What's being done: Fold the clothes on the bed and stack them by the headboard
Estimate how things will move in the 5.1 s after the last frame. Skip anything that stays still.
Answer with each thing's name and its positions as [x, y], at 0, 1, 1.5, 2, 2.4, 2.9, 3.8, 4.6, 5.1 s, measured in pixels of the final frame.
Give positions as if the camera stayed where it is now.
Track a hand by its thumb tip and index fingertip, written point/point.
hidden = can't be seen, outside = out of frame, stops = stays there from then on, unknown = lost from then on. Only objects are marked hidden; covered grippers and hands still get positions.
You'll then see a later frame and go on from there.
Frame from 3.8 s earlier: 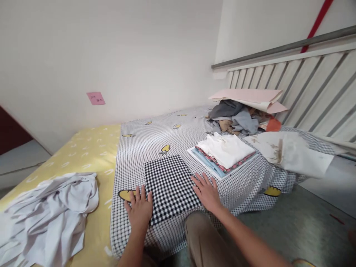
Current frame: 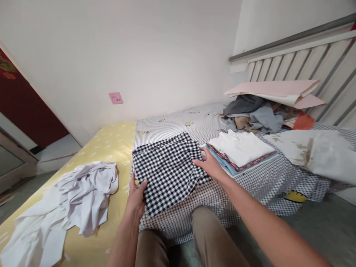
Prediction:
black-and-white gingham garment: [169, 171] [174, 177] stops
left hand: [146, 182]/[137, 175] [167, 209]/[171, 193] [163, 180]/[163, 170] [158, 170]/[155, 166] [157, 173]/[153, 168] [158, 192]/[153, 183] [160, 207]/[152, 199] [163, 210]/[158, 211] [154, 201]/[158, 209]
right hand: [195, 162]/[197, 150] [190, 171]/[188, 165] [190, 173]/[188, 166] [189, 174]/[188, 167] [190, 172]/[188, 165] [190, 172]/[188, 165] [209, 195]/[205, 192] [202, 199]/[199, 190] [199, 200]/[195, 193]

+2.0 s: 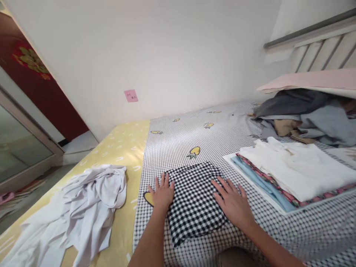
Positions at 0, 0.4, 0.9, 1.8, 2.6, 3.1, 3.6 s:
left hand: [172, 182]/[168, 175] [171, 186]/[166, 177] [172, 213]/[166, 198] [174, 238]/[164, 222] [178, 242]/[171, 240] [167, 231]/[172, 241] [182, 222]/[179, 243]
right hand: [213, 193]/[211, 181] [214, 191]/[211, 180] [214, 191]/[210, 180] [249, 238]/[240, 228] [239, 243]/[228, 219] [234, 243]/[222, 223] [237, 246]/[221, 225]

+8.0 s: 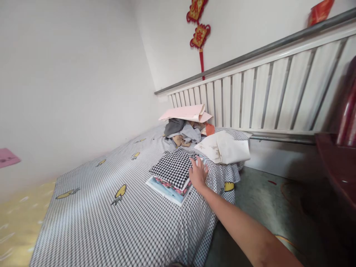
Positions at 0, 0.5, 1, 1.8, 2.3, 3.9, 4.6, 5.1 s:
right hand: [192, 168]/[190, 159] [161, 194]/[157, 182] [135, 255]/[137, 235] [141, 251]/[138, 235] [145, 244]/[136, 237] outside [147, 239]/[147, 233] [153, 233]/[161, 223]

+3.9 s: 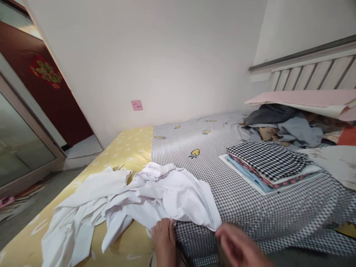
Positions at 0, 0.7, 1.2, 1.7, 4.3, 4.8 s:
white collared shirt: [167, 197] [208, 223] [199, 218] [198, 218] [174, 207] [175, 207]
right hand: [223, 213]/[214, 209] [236, 186]/[227, 184] [224, 189]/[229, 188] [230, 197]/[232, 190] [251, 226]/[251, 224] [252, 135]/[251, 134]

